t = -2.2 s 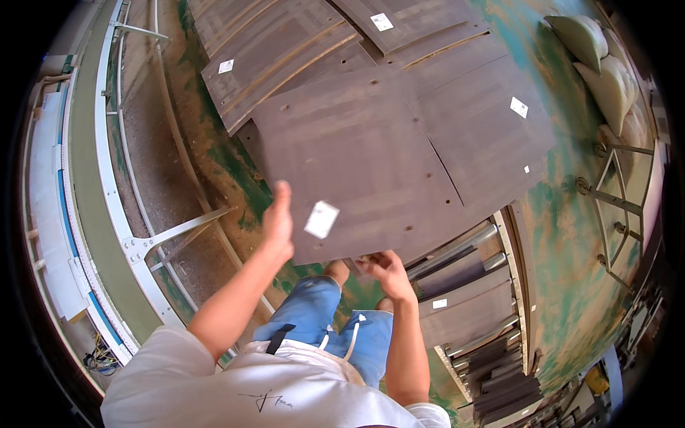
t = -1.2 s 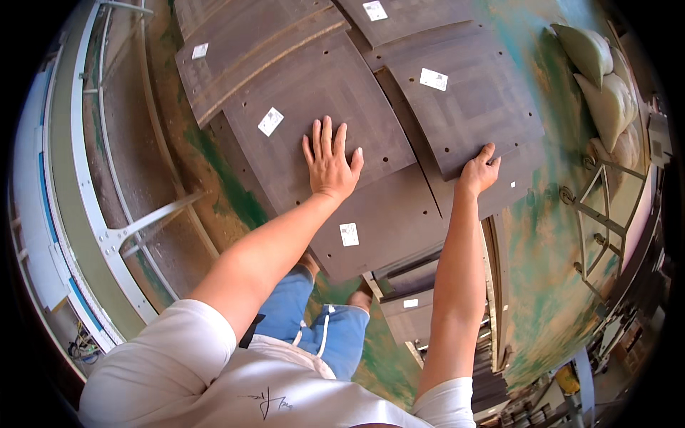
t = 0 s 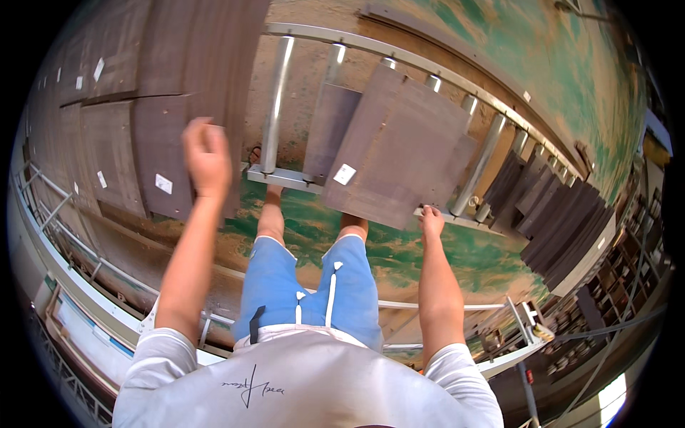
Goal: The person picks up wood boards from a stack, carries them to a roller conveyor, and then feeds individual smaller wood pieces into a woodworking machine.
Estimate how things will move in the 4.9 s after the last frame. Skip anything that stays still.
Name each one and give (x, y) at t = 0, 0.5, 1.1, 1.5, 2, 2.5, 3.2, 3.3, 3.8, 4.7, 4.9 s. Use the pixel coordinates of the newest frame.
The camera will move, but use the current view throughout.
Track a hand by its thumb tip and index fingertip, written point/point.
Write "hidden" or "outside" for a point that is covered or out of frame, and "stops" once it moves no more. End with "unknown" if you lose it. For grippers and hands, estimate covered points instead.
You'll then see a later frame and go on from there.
wide brown board with a groove: (396, 150) (410, 151) (401, 159) (392, 157) (393, 165) (428, 180) (331, 53) (331, 53) (331, 53) hidden hidden
left hand: (225, 132)/(214, 121) (362, 158)/(334, 137) (356, 175)/(329, 162) (348, 181)/(323, 180) (340, 165)/(317, 166) (375, 123)/(375, 91) (312, 196)/(302, 179) (364, 195)/(354, 177) (486, 258)/(477, 252) (554, 268)/(550, 270) (550, 270)/(550, 268)
right hand: (424, 203)/(425, 204) (419, 171)/(429, 173) (421, 184)/(424, 188) (422, 192)/(412, 197) (415, 206)/(400, 211) (354, 211)/(347, 205) (381, 324)/(369, 324) (403, 325)/(399, 322) (465, 326)/(458, 323) (514, 324)/(511, 322) (527, 324)/(525, 322)

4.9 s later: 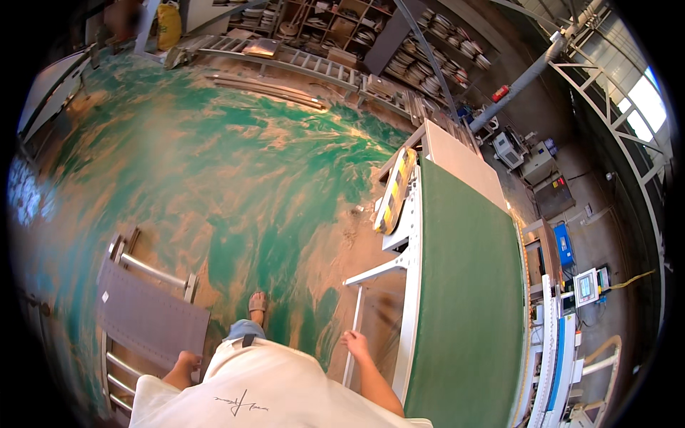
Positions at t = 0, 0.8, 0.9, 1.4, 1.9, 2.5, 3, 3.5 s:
left hand: (201, 359)/(198, 360) (255, 178)/(252, 184) (257, 176)/(253, 181) (316, 99)/(313, 102) (351, 85)/(348, 88) (364, 79)/(356, 82) (365, 79)/(360, 85) (368, 84)/(365, 90)
right hand: (338, 332)/(337, 334) (374, 140)/(371, 142) (375, 130)/(373, 132) (393, 118)/(391, 121) (411, 97)/(410, 100) (392, 90)/(392, 94) (384, 88)/(383, 95) (388, 92)/(387, 99)

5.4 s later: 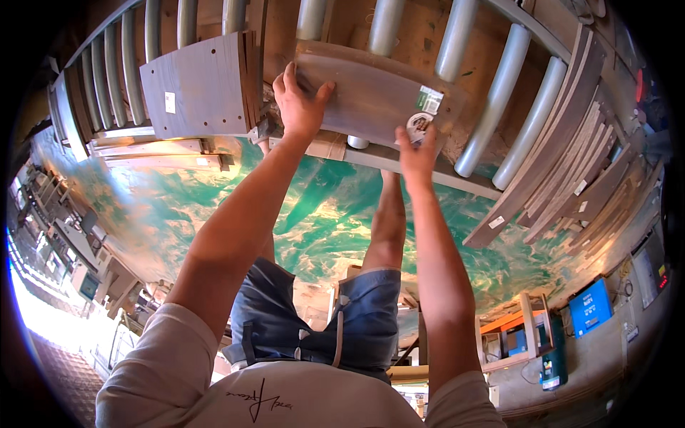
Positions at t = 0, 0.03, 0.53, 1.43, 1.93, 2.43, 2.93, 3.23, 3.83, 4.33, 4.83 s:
stack of small drilled boards with white label: (198, 88) (198, 88) (198, 88) (198, 88) (205, 63) (204, 109) (380, 383) (486, 397) (529, 384) (527, 380) (518, 376)
stack of small boards with green sticker: (364, 98) (363, 99) (367, 103) (177, 106) (193, 107) (193, 169) (338, 399) (448, 420) (518, 398) (523, 389) (519, 379)
left hand: (332, 83)/(293, 62) (331, 86)/(291, 64) (329, 89)/(296, 73) (147, 112)/(141, 108) (147, 90)/(173, 89) (130, 136)/(160, 132) (236, 392)/(282, 367) (476, 426)/(472, 388) (553, 384)/(549, 374) (547, 376)/(546, 370) (535, 372)/(533, 368)
right hand: (410, 129)/(426, 124) (405, 129)/(421, 124) (437, 113)/(451, 118) (231, 88)/(265, 76) (287, 59)/(276, 68) (311, 140)/(293, 137) (440, 377)/(419, 347) (480, 396)/(478, 382) (497, 389)/(505, 381) (501, 387)/(508, 380) (496, 382)/(503, 377)

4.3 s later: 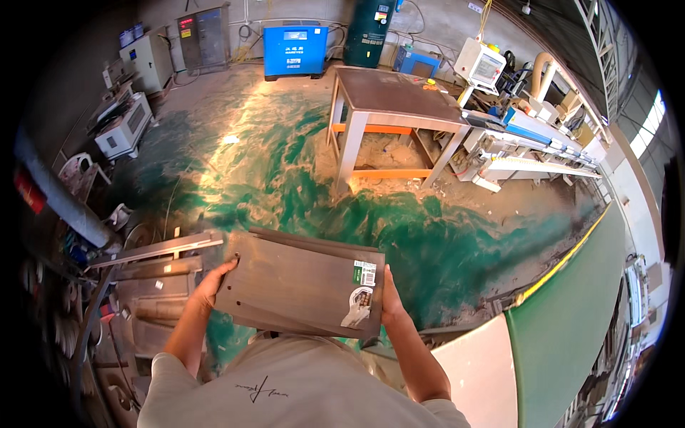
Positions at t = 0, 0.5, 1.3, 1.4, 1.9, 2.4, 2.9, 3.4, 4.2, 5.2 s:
stack of small drilled boards with white label: (310, 248) (385, 138) (408, 113) (410, 111) (405, 108) hidden hidden hidden hidden hidden
stack of small boards with green sticker: (302, 289) (378, 150) (426, 111) (427, 110) (421, 114) (425, 91) (439, 91) hidden hidden hidden
left hand: (235, 260)/(246, 261) (340, 130)/(344, 138) (413, 93)/(413, 100) (417, 92)/(415, 99) (400, 74)/(395, 74) (410, 95)/(401, 106) (410, 119)/(408, 126) (429, 263)/(435, 263) (379, 310)/(382, 313) (251, 423)/(256, 425)
right hand: (388, 265)/(363, 268) (433, 170)/(415, 167) (454, 137)/(444, 135) (454, 134)/(445, 133) (451, 126)/(442, 127) (451, 141)/(447, 146) (429, 147)/(428, 152) (411, 175)/(408, 177) (339, 211)/(340, 210) (236, 295)/(240, 298)

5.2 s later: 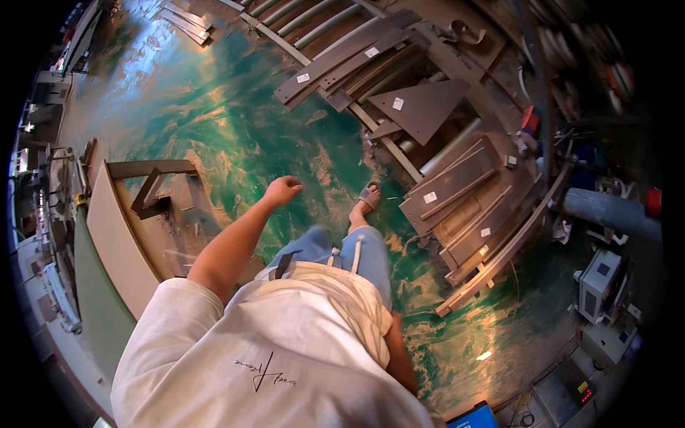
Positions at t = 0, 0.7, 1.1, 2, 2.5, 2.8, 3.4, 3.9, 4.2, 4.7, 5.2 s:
bundle of narrow wood strips: (366, 57) (379, 51) (386, 45) (478, 203) (476, 211) (472, 216) stops
stack of short grooved planks: (478, 228) (478, 228) (478, 228) (478, 228) (478, 228) (467, 236) (470, 243) (472, 227) (457, 194) stops
stack of long grooved planks: (372, 70) (372, 70) (372, 70) (372, 70) (372, 70) (372, 70) (372, 70) (372, 70) (372, 70) (372, 70) (389, 61)
left hand: (301, 185)/(297, 180) (350, 77)/(342, 91) (371, 93)/(364, 97) (431, 234)/(424, 220) (412, 196)/(404, 192) (417, 205)/(410, 202) (462, 233)/(450, 228) (476, 230)/(461, 223) (463, 199)/(447, 194) (404, 121)/(395, 126) (366, 67)/(356, 62)
right hand: (388, 303)/(383, 302) (364, 118)/(365, 122) (367, 65)/(394, 74) (452, 213)/(462, 225) (458, 222)/(468, 231) (450, 265)/(443, 272) (447, 272)/(436, 276) (435, 259)/(424, 262) (430, 231)/(419, 236) (392, 176)/(387, 180) (371, 80)/(380, 95)

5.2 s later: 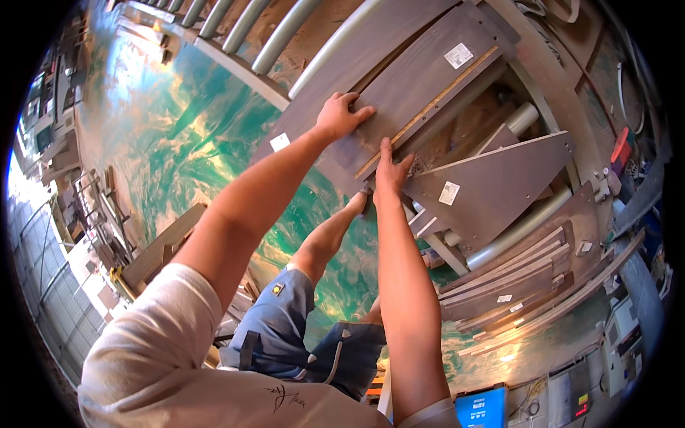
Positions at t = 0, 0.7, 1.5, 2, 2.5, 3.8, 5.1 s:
stack of long grooved planks: (415, 94) (416, 95) (420, 105) (511, 265) (508, 320) (495, 277) (437, 361)
left hand: (371, 111)/(354, 93) (376, 127)/(353, 103) (413, 65)/(403, 84) (496, 243)/(479, 228) (512, 303)/(499, 292) (473, 292)/(463, 281) (491, 330)/(482, 324)
right hand: (385, 142)/(408, 152) (376, 160)/(383, 174) (373, 180)/(376, 185) (456, 311)/(476, 290) (483, 335)/(483, 323) (459, 297)/(444, 288) (395, 376)/(385, 366)

